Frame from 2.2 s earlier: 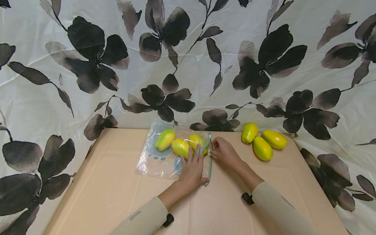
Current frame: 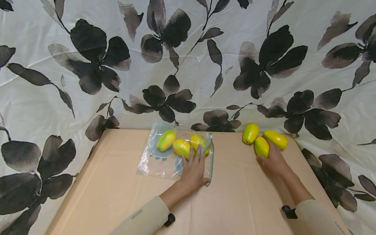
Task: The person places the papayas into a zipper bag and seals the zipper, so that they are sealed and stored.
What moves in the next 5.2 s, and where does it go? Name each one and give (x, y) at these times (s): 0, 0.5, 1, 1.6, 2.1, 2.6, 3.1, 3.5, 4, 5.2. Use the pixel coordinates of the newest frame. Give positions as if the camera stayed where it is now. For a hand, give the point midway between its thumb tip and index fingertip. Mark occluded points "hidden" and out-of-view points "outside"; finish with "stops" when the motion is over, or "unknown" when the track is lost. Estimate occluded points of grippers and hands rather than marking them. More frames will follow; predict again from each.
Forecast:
yellow-green papaya: (262, 148) (266, 148) (258, 146) (235, 149) (224, 151) (216, 156) (212, 158) (209, 159) (205, 161) (200, 162)
right hand: (263, 149) (268, 149) (261, 148) (239, 151) (227, 152) (219, 156) (215, 158) (214, 156) (211, 160) (224, 152)

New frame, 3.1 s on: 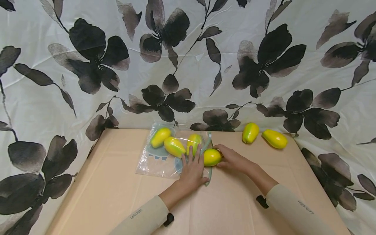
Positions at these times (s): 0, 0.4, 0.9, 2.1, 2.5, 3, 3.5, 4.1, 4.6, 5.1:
yellow-green papaya: (211, 157) (209, 159) (206, 159) (197, 160) stops
yellow-green papaya: (250, 133) (250, 133) (250, 133) (250, 133) (250, 133) (251, 132) (249, 132) (249, 133) (249, 137) (246, 144)
right hand: (214, 157) (213, 155) (210, 160) (223, 151) (241, 135) (251, 130) (247, 132) (247, 133) (251, 137) (248, 145)

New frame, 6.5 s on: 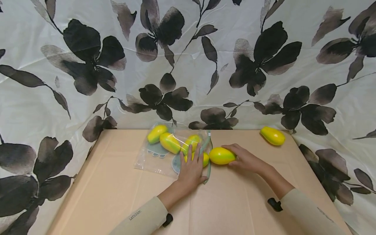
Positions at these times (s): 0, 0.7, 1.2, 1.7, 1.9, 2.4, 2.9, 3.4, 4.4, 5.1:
yellow-green papaya: (222, 156) (214, 159) (207, 162) (204, 163) (202, 161) (199, 160) (196, 161) (194, 160) (191, 161) (191, 161)
right hand: (224, 156) (217, 160) (212, 161) (208, 163) (209, 161) (208, 162) (205, 163) (208, 162) (255, 134) (276, 133)

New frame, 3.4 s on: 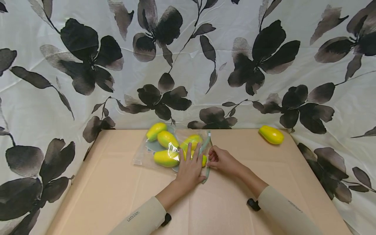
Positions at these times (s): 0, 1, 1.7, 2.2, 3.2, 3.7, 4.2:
yellow-green papaya: (271, 135) (271, 135) (270, 137) (270, 136) (264, 140) (248, 146) (233, 154)
right hand: (207, 161) (254, 133) (275, 131) (274, 138) (268, 141) (252, 147) (236, 154)

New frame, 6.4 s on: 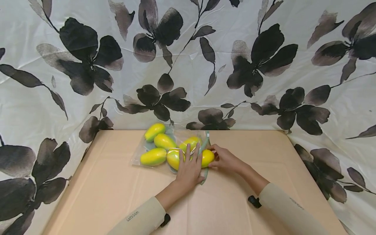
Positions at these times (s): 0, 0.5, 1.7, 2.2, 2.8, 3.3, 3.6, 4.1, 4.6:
yellow-green papaya: (203, 159) (200, 155) (195, 152) stops
right hand: (207, 157) (206, 154) (206, 151) (210, 147) (209, 135) (205, 138) stops

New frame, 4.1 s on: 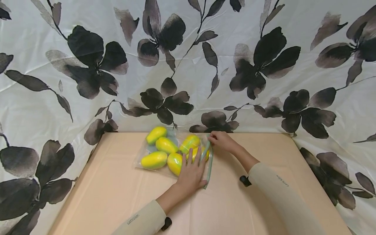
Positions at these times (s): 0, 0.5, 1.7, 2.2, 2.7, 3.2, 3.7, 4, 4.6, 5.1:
left hand: (207, 169) (207, 166) (204, 130) (205, 131) (204, 131) (205, 129) (205, 127) stops
right hand: (208, 141) (208, 140) (206, 137) (205, 137) (205, 136) (206, 137) (208, 144) (208, 148) (211, 152) (211, 156)

